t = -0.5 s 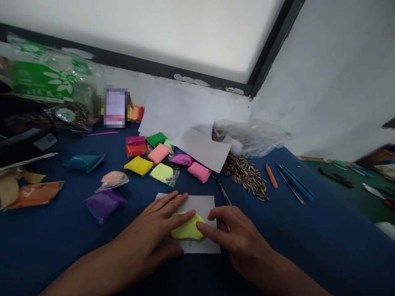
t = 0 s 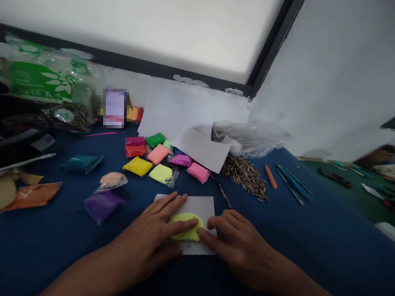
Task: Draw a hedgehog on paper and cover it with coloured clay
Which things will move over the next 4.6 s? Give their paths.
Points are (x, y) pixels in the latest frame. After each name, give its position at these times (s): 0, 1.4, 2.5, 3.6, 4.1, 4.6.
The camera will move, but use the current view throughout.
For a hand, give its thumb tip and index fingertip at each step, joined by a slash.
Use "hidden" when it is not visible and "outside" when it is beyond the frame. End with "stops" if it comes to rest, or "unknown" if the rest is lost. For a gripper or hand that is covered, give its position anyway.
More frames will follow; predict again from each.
left hand: (174, 246)/(198, 221) (176, 244)/(198, 222) (178, 243)/(195, 207) unknown
right hand: (213, 241)/(199, 231) (214, 241)/(195, 236) (210, 242)/(189, 237) (219, 239)/(203, 232) (216, 230)/(198, 222) (214, 221)/(193, 216)

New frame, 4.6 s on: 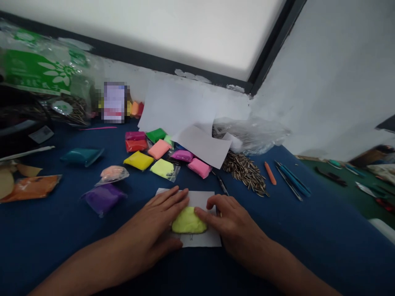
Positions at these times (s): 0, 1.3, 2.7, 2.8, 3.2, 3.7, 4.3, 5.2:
left hand: (175, 236)/(191, 198) (159, 216)/(183, 194) (154, 227)/(181, 212) (155, 226)/(182, 210) (156, 225)/(184, 212) (156, 225)/(182, 215) (150, 220)/(179, 197) (145, 217)/(177, 195)
right hand: (215, 214)/(194, 209) (198, 214)/(178, 211) (193, 224)/(172, 221) (193, 226)/(170, 221) (188, 237)/(172, 230) (187, 236)/(168, 223) (192, 226)/(176, 218) (175, 230)/(162, 219)

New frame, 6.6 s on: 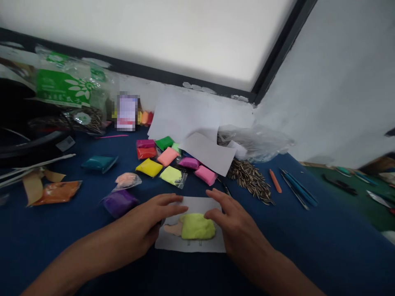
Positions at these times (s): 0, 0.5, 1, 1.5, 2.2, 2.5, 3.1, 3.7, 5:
left hand: (150, 225)/(186, 208) (151, 224)/(187, 212) (151, 225)/(189, 215) (151, 229)/(190, 217) (171, 227)/(195, 203) (175, 240)/(194, 205) (174, 239)/(193, 203) (175, 238)/(195, 204) (174, 241)/(195, 213)
right hand: (222, 219)/(204, 217) (217, 235)/(200, 216) (212, 265)/(198, 227) (205, 254)/(190, 223) (201, 250)/(187, 223) (200, 247)/(188, 222) (204, 243)/(190, 221) (197, 246)/(183, 219) (208, 243)/(194, 220)

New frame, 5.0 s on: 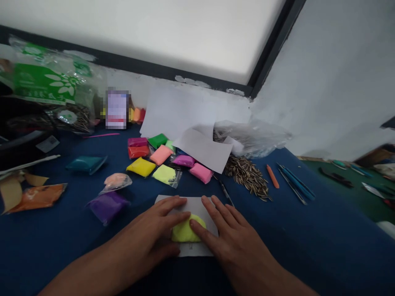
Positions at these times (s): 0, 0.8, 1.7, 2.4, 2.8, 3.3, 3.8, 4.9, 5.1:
left hand: (168, 243)/(190, 213) (170, 243)/(188, 206) (170, 241)/(187, 204) (164, 237)/(183, 210) (159, 232)/(184, 199) (159, 234)/(186, 201) (157, 236)/(189, 208) stops
right hand: (204, 243)/(189, 220) (211, 235)/(189, 216) (201, 233)/(180, 216) (197, 234)/(177, 219) (196, 231)/(176, 216) (198, 228)/(177, 214) (196, 241)/(179, 224) (216, 249)/(192, 223) (217, 247)/(192, 222)

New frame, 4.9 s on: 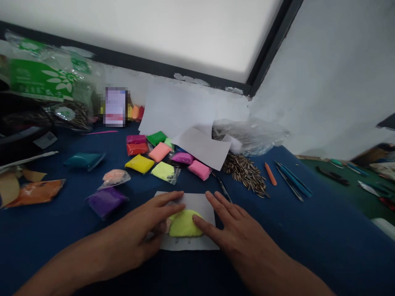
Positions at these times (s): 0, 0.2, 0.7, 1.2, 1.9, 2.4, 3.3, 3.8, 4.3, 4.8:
small lump of yellow-green clay: hidden hidden hidden hidden hidden hidden hidden hidden (227, 212) (217, 210)
left hand: (157, 234)/(186, 206) (158, 233)/(186, 204) (169, 237)/(188, 204) (169, 237)/(187, 204) (167, 236)/(190, 206) (168, 238)/(188, 203) (170, 238)/(187, 202) (170, 238)/(186, 201) (163, 228)/(187, 201) (167, 198)/(175, 190)
right hand: (214, 244)/(190, 218) (215, 241)/(191, 218) (213, 255)/(186, 228) (203, 253)/(184, 229) (219, 256)/(190, 226) (220, 255)/(193, 226) (231, 257)/(197, 227) (241, 224)/(207, 211) (226, 215)/(210, 208) (207, 211)/(208, 219)

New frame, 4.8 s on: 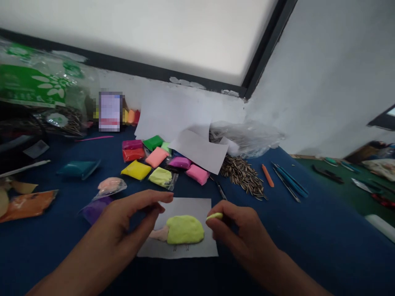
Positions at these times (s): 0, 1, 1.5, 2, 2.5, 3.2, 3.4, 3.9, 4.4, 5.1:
small lump of yellow-green clay: (215, 216) (175, 221) (145, 203) hidden hidden hidden hidden hidden hidden hidden
left hand: (164, 207)/(172, 198) (192, 220)/(188, 241) (156, 201)/(161, 201) unknown
right hand: (205, 219)/(206, 226) (184, 231)/(186, 244) (197, 207)/(198, 207) (198, 216)/(194, 217) (193, 213)/(189, 218) (178, 218)/(176, 224) (189, 225)/(174, 217) (191, 228)/(175, 226) (187, 229)/(171, 225) (192, 225)/(177, 221)

